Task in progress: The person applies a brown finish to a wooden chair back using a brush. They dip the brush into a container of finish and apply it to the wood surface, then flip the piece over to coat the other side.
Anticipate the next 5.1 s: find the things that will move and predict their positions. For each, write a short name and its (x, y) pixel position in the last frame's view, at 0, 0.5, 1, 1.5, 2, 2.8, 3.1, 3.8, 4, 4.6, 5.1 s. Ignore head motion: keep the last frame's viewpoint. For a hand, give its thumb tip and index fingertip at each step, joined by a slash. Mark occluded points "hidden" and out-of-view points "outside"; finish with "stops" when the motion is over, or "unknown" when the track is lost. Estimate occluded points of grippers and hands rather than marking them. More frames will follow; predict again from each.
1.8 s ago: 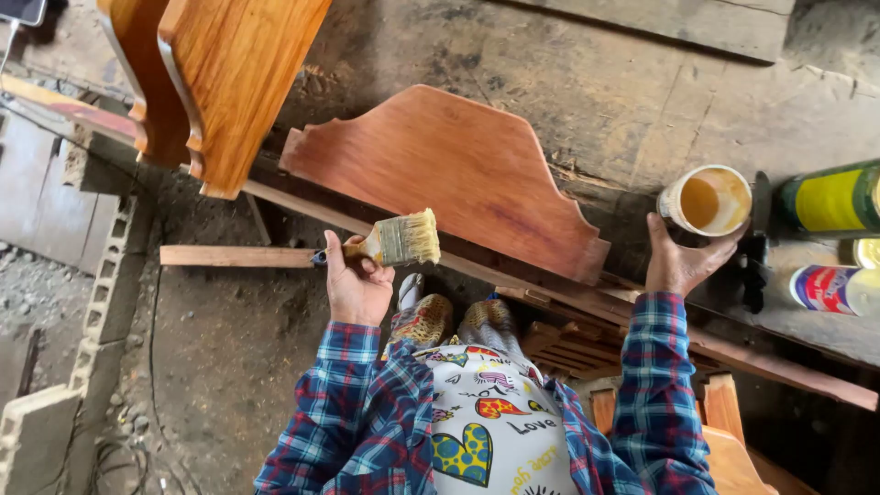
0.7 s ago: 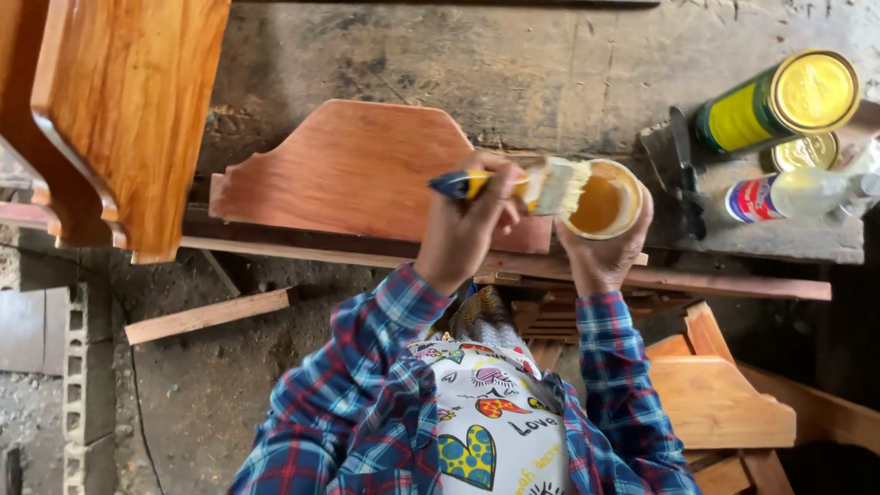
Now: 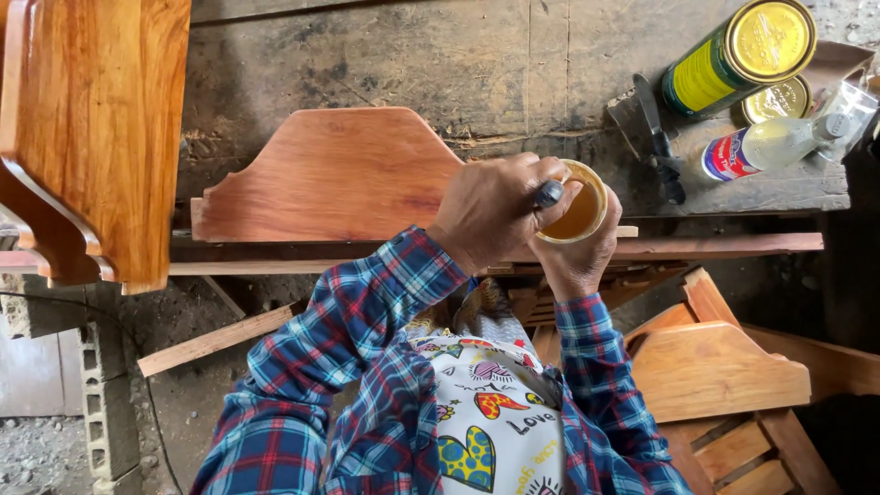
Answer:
paintbrush with yellow and dark blue handle: (553, 195) (548, 198) (535, 198) (574, 223) (570, 240) (513, 196) (508, 190) (549, 187) (563, 196) (562, 229) (535, 184)
white plastic cup of finish: (572, 205) (566, 203) (557, 209) (550, 178) (554, 180) (546, 210) (545, 207) (557, 217) (558, 228) (545, 170) (564, 176)
left hand: (568, 198)/(560, 176) (559, 201)/(555, 181) (556, 196)/(544, 188) (570, 211)/(570, 206) (549, 210)/(555, 221) (526, 177)/(525, 190) (513, 166)/(515, 181) (562, 187)/(529, 183) (564, 190)/(540, 186) (553, 196)/(558, 201) (550, 187)/(553, 172)
right hand: (544, 205)/(590, 184) (547, 207)/(585, 184) (524, 215)/(570, 189) (526, 220)/(563, 195) (521, 218)/(565, 191) (501, 220)/(559, 188) (503, 215)/(566, 190) (499, 222)/(573, 184) (496, 223)/(565, 195) (503, 219)/(562, 183) (529, 192)/(578, 153)

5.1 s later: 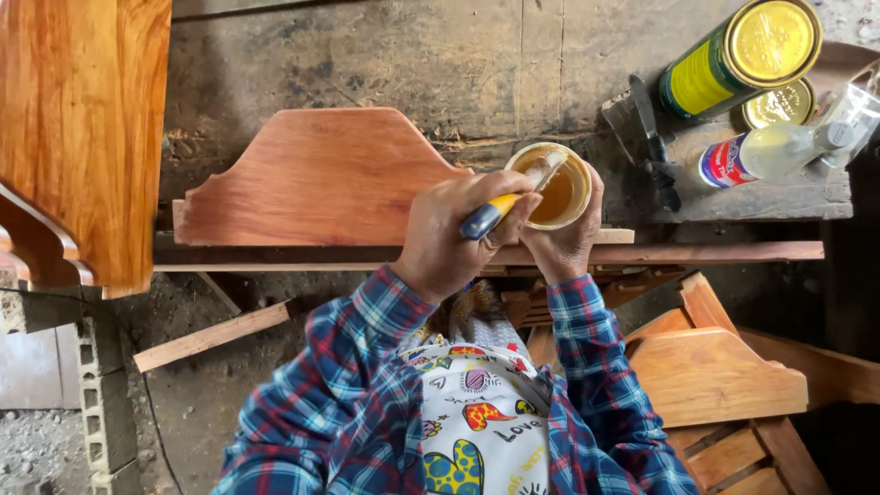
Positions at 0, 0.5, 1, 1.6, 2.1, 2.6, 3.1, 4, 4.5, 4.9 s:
paintbrush with yellow and dark blue handle: (516, 198) (535, 161) (526, 111) (547, 96) (564, 98) (529, 65) (392, 146) (401, 220) (425, 225) (328, 219)
white plastic cup of finish: (550, 187) (563, 141) (576, 97) stops
left hand: (532, 202)/(535, 186) (546, 169)/(548, 159) (520, 109)/(523, 109) (567, 107)/(561, 90) (580, 115)/(580, 94) (519, 59)/(525, 54) (378, 141)/(381, 147) (413, 213)/(406, 210) (434, 220)/(430, 216) (339, 216)/(331, 213)
right hand: (517, 200)/(568, 160) (535, 161)/(588, 126) (543, 113)/(602, 86) (541, 126)/(630, 89) (551, 123)/(615, 86) (527, 211)/(531, 217) (524, 220)/(512, 230) (562, 242)/(549, 241) (551, 232)/(542, 230) (553, 239)/(546, 234)

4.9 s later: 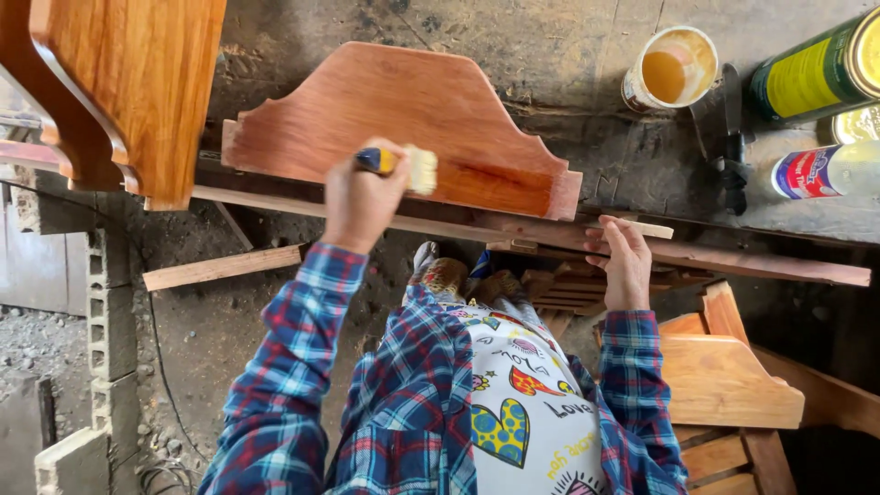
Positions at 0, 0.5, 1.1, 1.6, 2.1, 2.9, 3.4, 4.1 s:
paintbrush with yellow and dark blue handle: (397, 165) (510, 147) (479, 135) (390, 68) (447, 90) (363, 37) (413, 52) (392, 121)
left hand: (408, 165)/(402, 159) (523, 141)/(518, 133) (489, 129)/(486, 122) (397, 57)/(394, 64) (457, 84)/(453, 86) (364, 21)/(356, 44) (419, 42)/(422, 47) (398, 113)/(396, 115)
right hand: (610, 224)/(602, 218) (607, 221)/(600, 216) (604, 225)/(598, 219) (600, 228)/(591, 224) (597, 231)/(588, 226) (589, 232)/(579, 228) (588, 230)/(578, 226) (587, 218)/(575, 216)

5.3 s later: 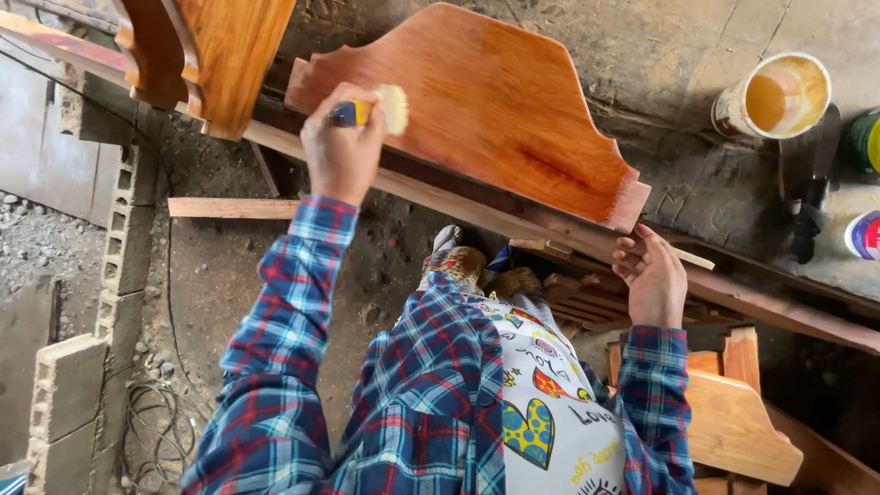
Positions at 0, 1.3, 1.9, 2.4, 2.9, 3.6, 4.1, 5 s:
paintbrush with yellow and dark blue handle: (370, 111) (345, 87) (446, 105) (437, 131) (294, 84) (276, 93) (404, 145) (409, 164)
left hand: (381, 108)/(377, 103) (353, 84)/(343, 76) (452, 99)/(449, 96) (445, 128)/(441, 129) (311, 86)/(306, 85) (287, 93)/(282, 91) (395, 155)/(402, 115) (413, 173)/(421, 147)
right hand: (652, 238)/(637, 229) (637, 232)/(632, 229) (621, 243)/(627, 233) (607, 242)/(615, 235) (618, 248)/(624, 239) (611, 245)/(620, 239) (599, 246)/(604, 238) (595, 251)/(598, 243)

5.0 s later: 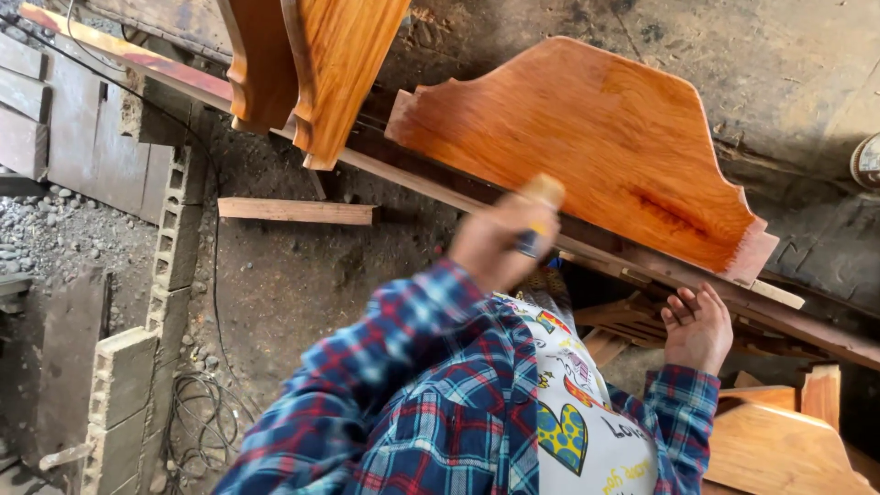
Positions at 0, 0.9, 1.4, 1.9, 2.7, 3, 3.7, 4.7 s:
paintbrush with yellow and dark blue handle: (536, 217) (587, 211) (425, 100) (652, 214) (581, 133) (586, 159) (556, 189) (616, 163)
left hand: (541, 227)/(550, 200) (591, 213)/(603, 198) (434, 87)/(428, 96) (643, 227)/(653, 220) (598, 123)/(591, 145) (586, 162)/(588, 149) (553, 189)/(533, 181) (616, 162)/(614, 167)
right hand: (702, 298)/(703, 288) (709, 305)/(709, 296) (712, 313)/(711, 304) (711, 308)/(710, 300) (701, 311)/(697, 302) (706, 321)/(704, 313) (706, 313)/(703, 304) (726, 328)/(718, 319)

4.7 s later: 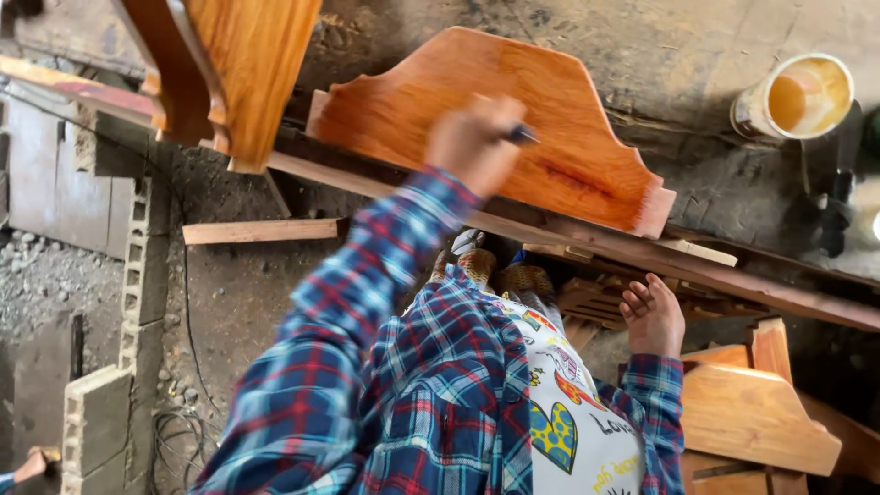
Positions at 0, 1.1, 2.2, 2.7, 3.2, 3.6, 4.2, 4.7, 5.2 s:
paintbrush with yellow and dark blue handle: (509, 129) (520, 82) (566, 98) (302, 92) (535, 167) (318, 134) (531, 134) (409, 10) (568, 45)
left hand: (509, 128)/(507, 133) (526, 64)/(524, 93) (587, 105)/(583, 93) (316, 84)/(319, 96) (553, 171)/(551, 171) (328, 124)/(330, 127) (540, 132)/(538, 134) (421, 15)/(422, 15) (583, 34)/(578, 41)
right hand: (655, 285)/(649, 277) (642, 275)/(638, 271) (639, 277)/(634, 273) (643, 270)/(638, 269) (629, 275)/(624, 277) (667, 302)/(666, 286) (698, 244)/(699, 240) (706, 256)/(705, 247) (688, 258)/(685, 250)

